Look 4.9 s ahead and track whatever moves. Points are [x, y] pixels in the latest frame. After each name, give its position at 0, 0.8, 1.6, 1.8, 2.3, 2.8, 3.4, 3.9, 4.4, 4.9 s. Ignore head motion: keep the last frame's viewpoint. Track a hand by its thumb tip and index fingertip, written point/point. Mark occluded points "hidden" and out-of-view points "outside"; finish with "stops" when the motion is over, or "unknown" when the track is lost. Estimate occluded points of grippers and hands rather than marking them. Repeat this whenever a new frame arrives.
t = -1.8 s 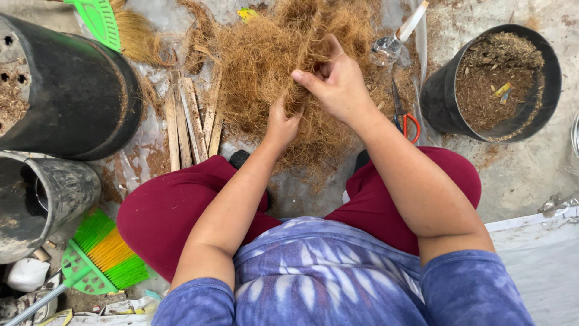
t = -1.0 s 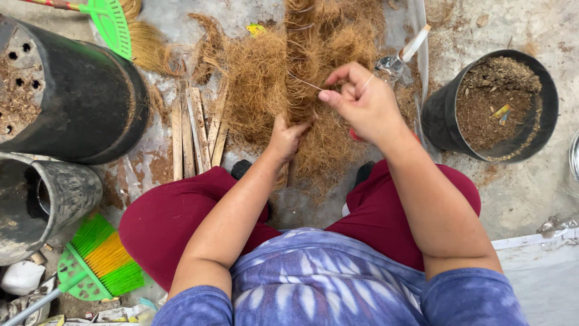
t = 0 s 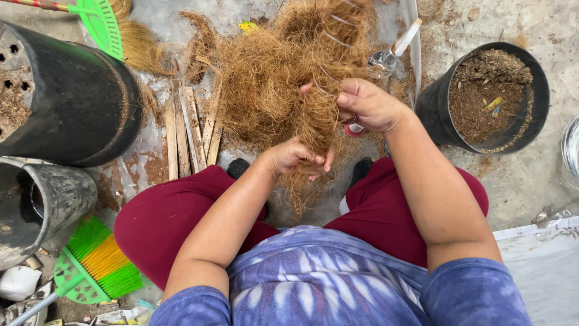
coir-wrapped wooden pole: [324, 95] [346, 76] [330, 97] [335, 80] [320, 93] [310, 92] [310, 93] [308, 91] [299, 89] [312, 91]
thin white string: [327, 91] [378, 88] [372, 92] [370, 94] [336, 93] [316, 85] [315, 97] [309, 89] [307, 90] [322, 97]
left hand: [321, 160]/[326, 163] [314, 124]/[313, 100] [323, 127]/[331, 112] [325, 125]/[329, 112] [319, 117]/[320, 109] [290, 110]/[311, 115] [310, 110]/[313, 105] [307, 109]/[309, 99] [296, 101]/[304, 109] [305, 112]/[310, 118]
right hand: [340, 96]/[343, 104] [339, 82]/[351, 67] [332, 82]/[339, 69] [330, 88]/[337, 60] [327, 98]/[347, 79] [316, 110]/[326, 94] [315, 107]/[316, 101] [312, 113]/[311, 98] [315, 115]/[312, 105] [334, 108]/[335, 117]

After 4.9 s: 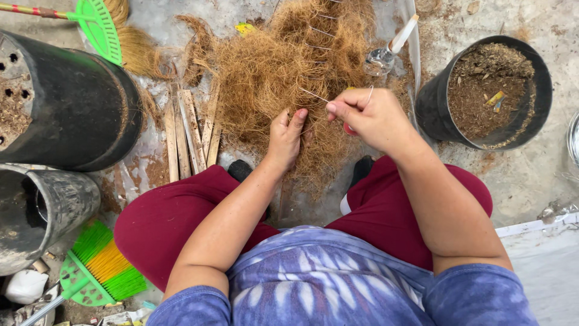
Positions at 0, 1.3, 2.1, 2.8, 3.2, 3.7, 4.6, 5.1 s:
coir-wrapped wooden pole: [309, 91] [315, 88] [320, 92] [319, 93] [312, 93] [318, 93] [326, 86] [320, 81]
thin white string: [318, 97] [319, 96] [324, 107] [319, 110] [323, 107] [321, 118] [319, 104] [318, 111]
left hand: [303, 112]/[309, 118] [313, 119]/[318, 107] [317, 123]/[325, 114] [323, 123]/[329, 125] [319, 119]/[320, 110] [310, 134]/[324, 140] [313, 120]/[320, 105] [314, 112]/[311, 111]
right hand: [331, 107]/[332, 117] [311, 105]/[337, 108] [335, 113]/[340, 118] [326, 115]/[337, 124] [334, 118]/[346, 124] [326, 119]/[322, 98] [320, 105]/[339, 99] [324, 127]/[333, 129]

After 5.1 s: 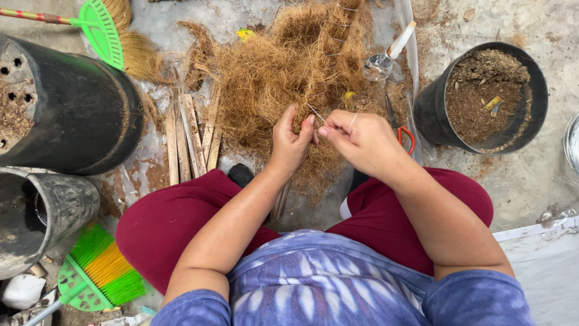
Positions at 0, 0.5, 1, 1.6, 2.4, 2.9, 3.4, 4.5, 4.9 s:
coir-wrapped wooden pole: [319, 86] [327, 102] [326, 93] [313, 90] [324, 99] [315, 94] [310, 98] [316, 95] [319, 95]
thin white string: [318, 115] [323, 128] [324, 102] [320, 112] [323, 111] [317, 117] [313, 111] [323, 118] [320, 119]
left hand: [314, 117]/[311, 115] [303, 126]/[326, 142] [320, 121]/[325, 107] [308, 115]/[317, 115] [308, 118]/[326, 124] [308, 120]/[317, 118] [292, 115]/[315, 119] [319, 122]/[323, 118] [316, 120]/[320, 112]
right hand: [324, 131]/[333, 133] [329, 137]/[315, 104] [315, 107]/[338, 102] [327, 127]/[331, 130] [323, 120]/[318, 102] [323, 126]/[335, 117] [322, 117]/[330, 98] [328, 120]/[339, 105] [328, 130]/[330, 139]

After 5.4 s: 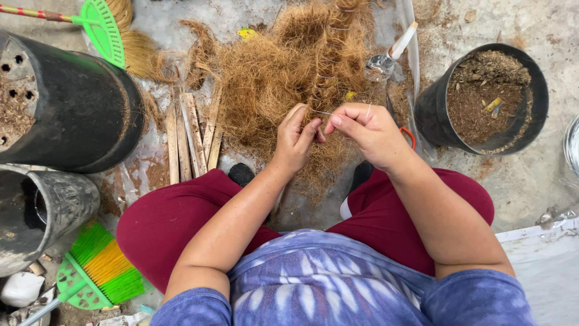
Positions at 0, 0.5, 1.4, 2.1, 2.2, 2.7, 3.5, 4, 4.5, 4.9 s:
coir-wrapped wooden pole: [320, 95] [319, 99] [316, 88] [317, 79] [319, 80] [332, 80] [328, 61] [313, 73] [326, 81] [345, 87]
thin white string: [324, 113] [321, 114] [322, 114] [333, 103] [334, 102] [335, 99] [327, 82] [315, 86] [329, 103] [335, 107]
left hand: [318, 119]/[320, 112] [309, 121]/[327, 122] [309, 114]/[318, 105] [302, 104]/[319, 100] [306, 101]/[322, 98] [314, 95]/[330, 128] [314, 78]/[325, 83] [300, 86]/[315, 93] [306, 95]/[327, 118] [321, 98]/[341, 118]
right hand: [335, 120]/[329, 133] [330, 118]/[334, 112] [342, 115]/[342, 97] [349, 111]/[346, 119] [347, 108]/[344, 116] [337, 107]/[321, 94] [334, 90]/[346, 78] [326, 90]/[332, 89] [331, 112]/[330, 91] [333, 112]/[341, 89]

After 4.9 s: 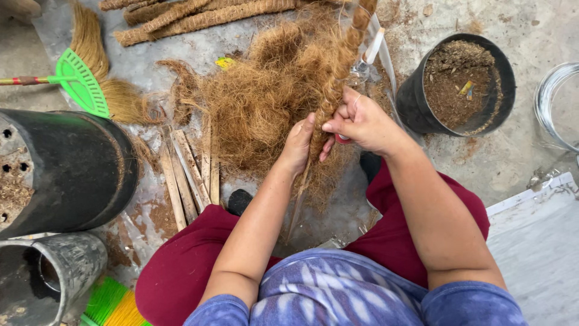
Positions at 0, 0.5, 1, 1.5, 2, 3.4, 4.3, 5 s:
coir-wrapped wooden pole: [330, 100] [329, 94] [329, 90] [306, 86] [328, 85] [321, 98] [334, 88] [344, 90]
thin white string: [326, 120] [324, 123] [331, 121] [322, 122] [338, 105] [328, 113] [329, 122] [337, 108]
left hand: [309, 113]/[332, 127] [309, 109]/[328, 127] [319, 112]/[331, 117] [305, 104]/[312, 110] [315, 115]/[334, 112] [330, 122]/[336, 126] [321, 107]/[326, 110] [321, 109]/[343, 117]
right hand: [325, 125]/[327, 102] [327, 127]/[346, 114] [337, 126]/[350, 99] [330, 132]/[335, 131] [347, 109]/[340, 116] [337, 116]/[332, 110] [335, 130]/[338, 132] [337, 115]/[348, 109]

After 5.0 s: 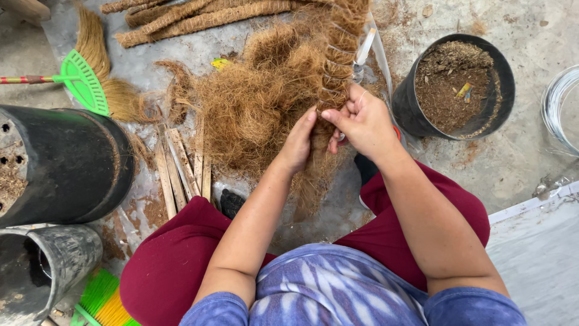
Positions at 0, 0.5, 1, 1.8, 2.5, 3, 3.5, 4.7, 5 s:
coir-wrapped wooden pole: [333, 91] [327, 90] [327, 97] [325, 93] [340, 86] [321, 94] [319, 103] [340, 90] [315, 93]
thin white string: [326, 109] [325, 111] [331, 108] [333, 105] [331, 106] [323, 110] [318, 129] [332, 124] [319, 117]
left hand: [311, 110]/[334, 118] [310, 106]/[323, 112] [307, 105]/[334, 117] [314, 110]/[327, 113] [328, 117]/[336, 109] [309, 110]/[324, 115] [301, 115]/[327, 145] [307, 117]/[328, 110] [290, 107]/[322, 119]
right hand: [325, 115]/[337, 110] [331, 121]/[333, 128] [335, 114]/[332, 118] [338, 114]/[341, 103] [331, 110]/[346, 101] [337, 117]/[343, 122] [324, 137]/[319, 119] [334, 130]/[351, 115] [334, 131]/[340, 134]

